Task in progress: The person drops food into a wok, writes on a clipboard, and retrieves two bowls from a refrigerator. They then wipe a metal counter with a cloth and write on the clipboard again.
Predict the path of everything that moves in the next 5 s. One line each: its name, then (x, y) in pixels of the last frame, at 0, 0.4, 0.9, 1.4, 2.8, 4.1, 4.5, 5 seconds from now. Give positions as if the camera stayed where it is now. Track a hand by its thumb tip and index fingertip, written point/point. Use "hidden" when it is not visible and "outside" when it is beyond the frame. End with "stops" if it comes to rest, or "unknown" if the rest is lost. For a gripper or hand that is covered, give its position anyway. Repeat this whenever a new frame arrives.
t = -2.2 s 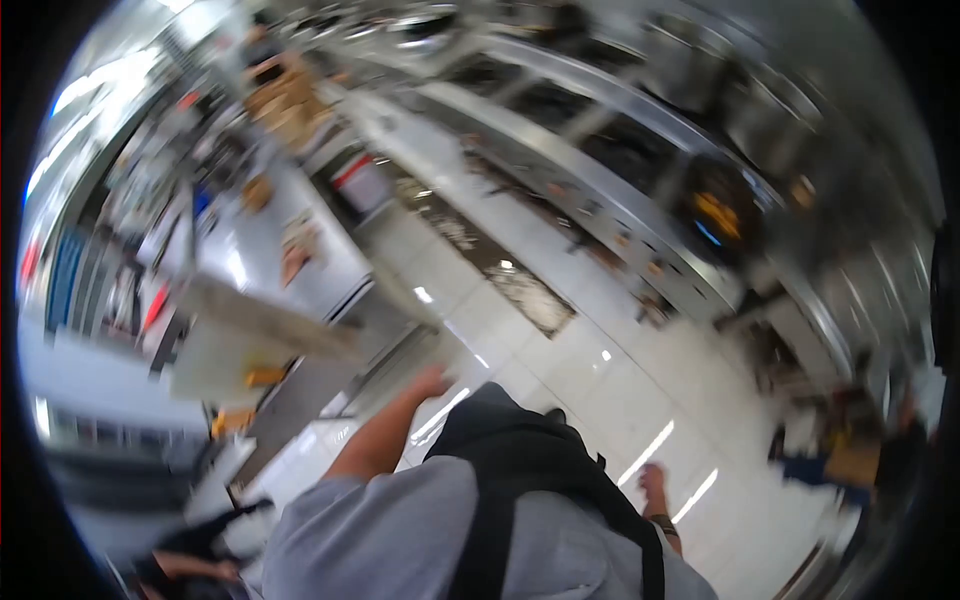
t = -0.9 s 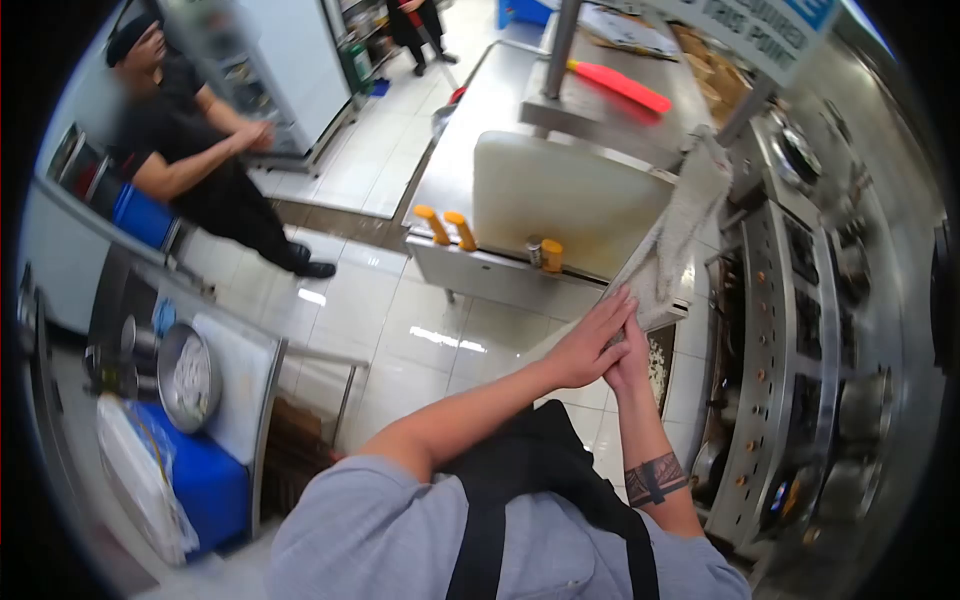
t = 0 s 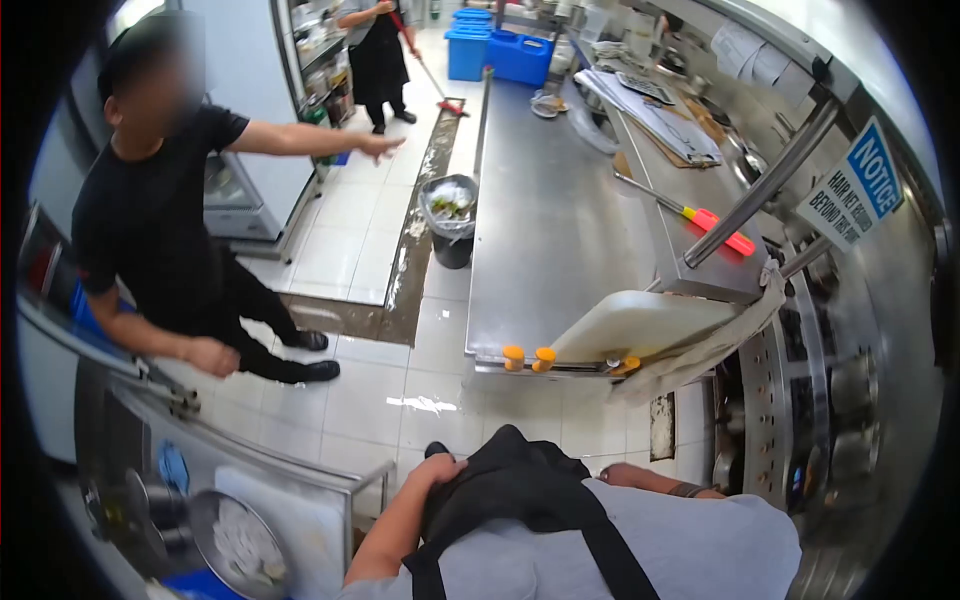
clipboard with stack of papers: (653, 117) (653, 117) (653, 117) (653, 117) (653, 117) (636, 131) (634, 139) (634, 139)
left hand: (466, 464)/(454, 459) (407, 356)/(402, 351) (310, 349)/(306, 357) (325, 249)/(323, 254) (632, 86)/(658, 75) (586, 85)/(610, 76) (598, 86)/(608, 82) (602, 85)/(608, 82)
right hand: (593, 477)/(599, 472) (519, 425)/(512, 444) (360, 243)/(345, 253) (365, 208)/(362, 223) (665, 95)/(674, 108) (670, 97)/(670, 104) (665, 100)/(663, 109) (658, 100)/(659, 109)

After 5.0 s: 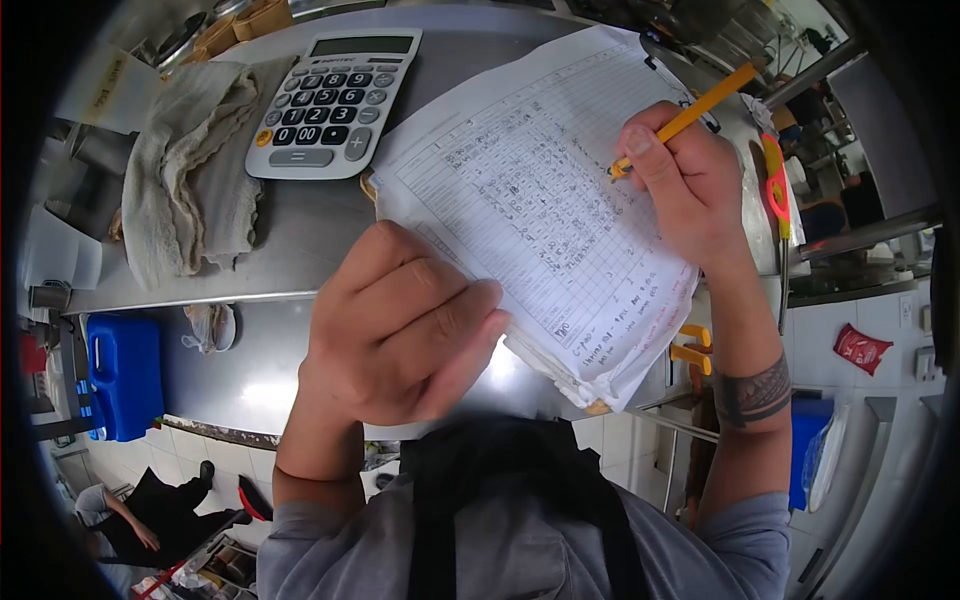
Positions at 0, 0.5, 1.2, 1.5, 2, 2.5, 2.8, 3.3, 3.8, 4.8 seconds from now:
yellow pen on a string: (682, 120) (689, 120) (686, 122) (683, 119) (677, 118) (672, 115) (673, 114) (715, 125) (732, 138) (713, 141)
right hand: (624, 131)/(625, 142) (628, 134)/(628, 145) (623, 138)/(623, 147) (624, 134)/(622, 143) (620, 130)/(619, 138) (614, 131)/(612, 134) (616, 132)/(614, 135) (727, 99)/(687, 131) (725, 104)/(674, 48) (656, 113)/(631, 123)

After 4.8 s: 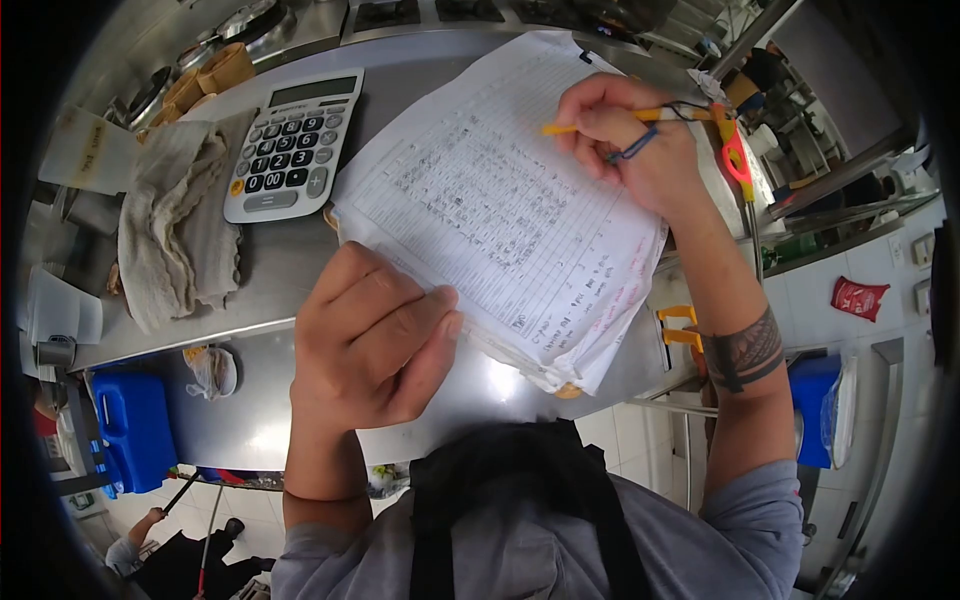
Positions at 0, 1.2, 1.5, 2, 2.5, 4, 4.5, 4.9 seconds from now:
clipboard with stack of papers: (502, 206) (502, 206) (502, 206) (502, 206) (502, 206) (516, 222) (507, 224) (507, 224)
yellow pen on a string: (633, 117) (569, 32) (604, 52) (580, 27) (635, 64) (562, 25) (518, 48) (522, 59)
left hand: (440, 313)/(447, 296) (433, 309)/(438, 295) (397, 270)/(396, 267) (396, 279)/(392, 265) (394, 282)/(395, 265) (427, 319)/(384, 272) (429, 318)/(392, 270) (430, 314)/(398, 264)
right hand: (578, 104)/(559, 119) (597, 51)/(579, 17) (621, 38)/(568, 31) (601, 73)/(596, 42) (591, 95)/(604, 67) (524, 44)/(503, 52) (476, 83)/(483, 89) (482, 93)/(487, 91)

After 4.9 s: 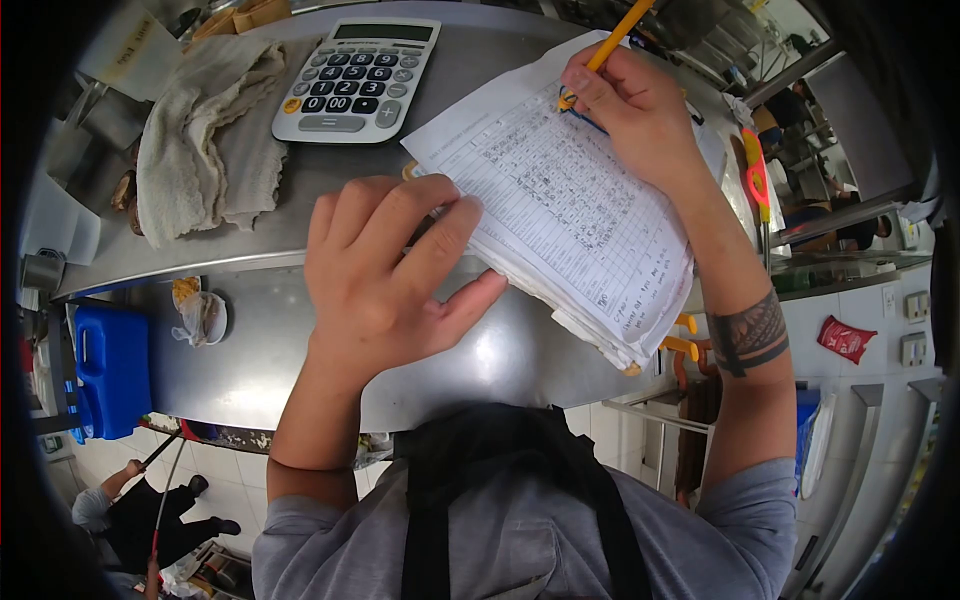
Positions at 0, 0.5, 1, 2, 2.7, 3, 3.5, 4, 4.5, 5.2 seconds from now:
yellow pen on a string: (606, 49) (612, 56) (610, 52) (597, 55) (590, 58) (588, 60) (647, 39) (654, 58) (646, 85) (641, 97)
right hand: (566, 70)/(564, 71) (569, 75)/(562, 73) (569, 70)/(562, 77) (569, 72)/(561, 78) (567, 73)/(559, 76) (566, 72)/(559, 76) (642, 54)/(615, 67) (658, 41)/outside (596, 44)/(560, 49) (609, 77)/(592, 94)

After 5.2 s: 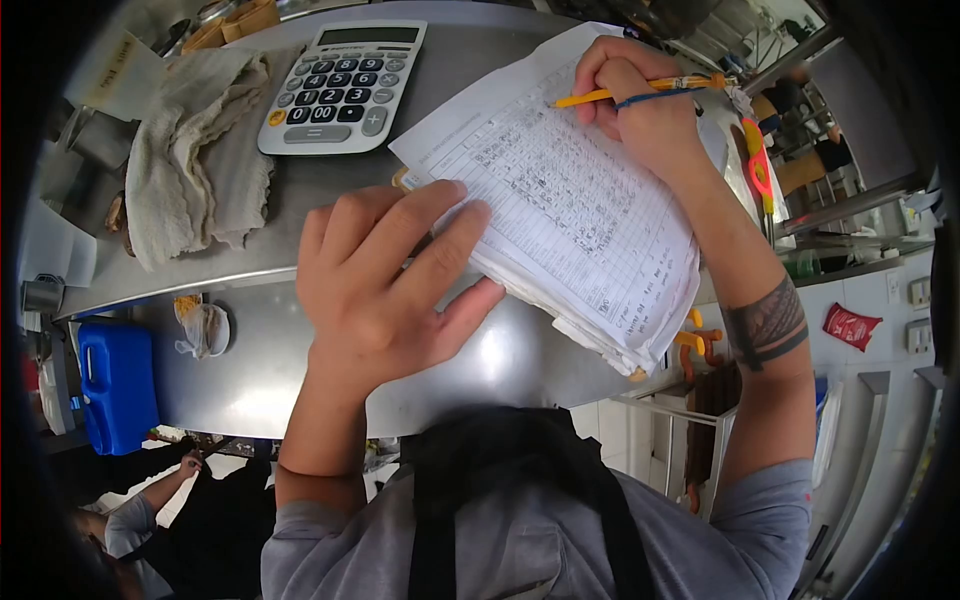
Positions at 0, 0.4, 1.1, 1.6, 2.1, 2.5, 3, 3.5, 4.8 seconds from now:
yellow pen on a string: (638, 90) (637, 89) (640, 87) (649, 77) (661, 84) (607, 122) (607, 122) hidden hidden
left hand: (487, 273)/(481, 202) (488, 275)/(477, 208) (491, 273)/(478, 206) (492, 273)/(480, 212) (472, 275)/(480, 210) (595, 382)/(644, 344) (558, 420)/(571, 405) (572, 560)/(566, 562) (644, 591)/(645, 585)
right hand: (603, 70)/(586, 89) (600, 71)/(583, 91) (601, 71)/(588, 97) (608, 62)/(598, 87) (690, 53)/(657, 17) (756, 268)/(752, 235) (577, 468)/(558, 462) (517, 438)/(510, 431) outside

